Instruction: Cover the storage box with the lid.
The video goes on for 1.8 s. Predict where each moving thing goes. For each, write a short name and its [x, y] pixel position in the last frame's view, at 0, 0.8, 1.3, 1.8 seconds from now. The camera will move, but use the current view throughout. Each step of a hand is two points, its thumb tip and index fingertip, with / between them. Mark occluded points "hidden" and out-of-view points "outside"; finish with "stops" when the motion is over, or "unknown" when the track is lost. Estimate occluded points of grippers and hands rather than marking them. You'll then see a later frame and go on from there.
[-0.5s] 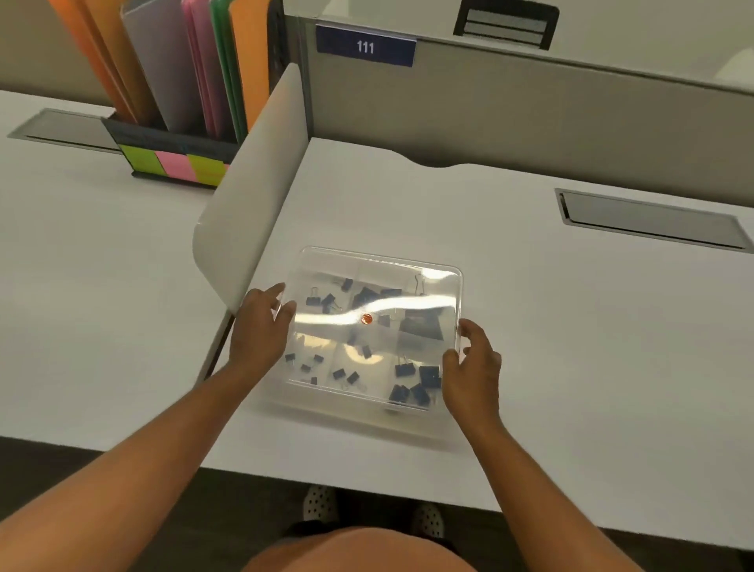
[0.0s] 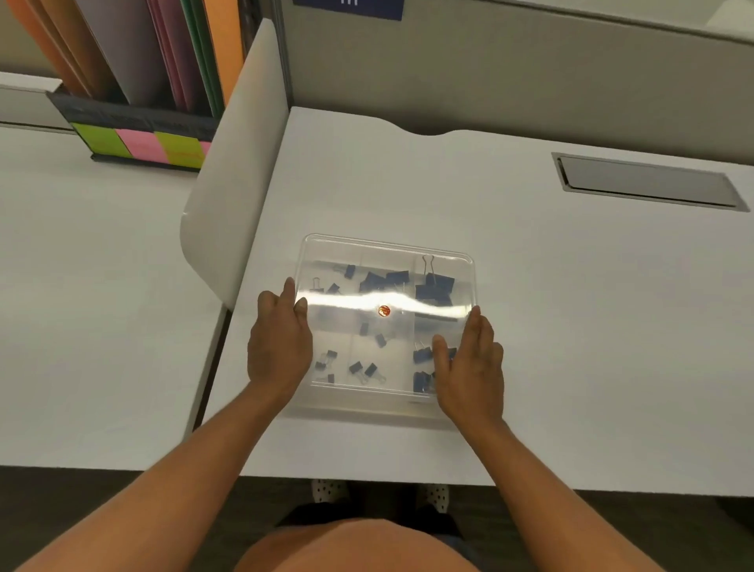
left hand: [295, 299]/[284, 279] [307, 223]/[318, 249] [300, 219]/[300, 255] [337, 325]/[318, 287]
right hand: [442, 337]/[476, 311] [461, 240]/[457, 264] [462, 237]/[460, 262] [412, 341]/[431, 307]

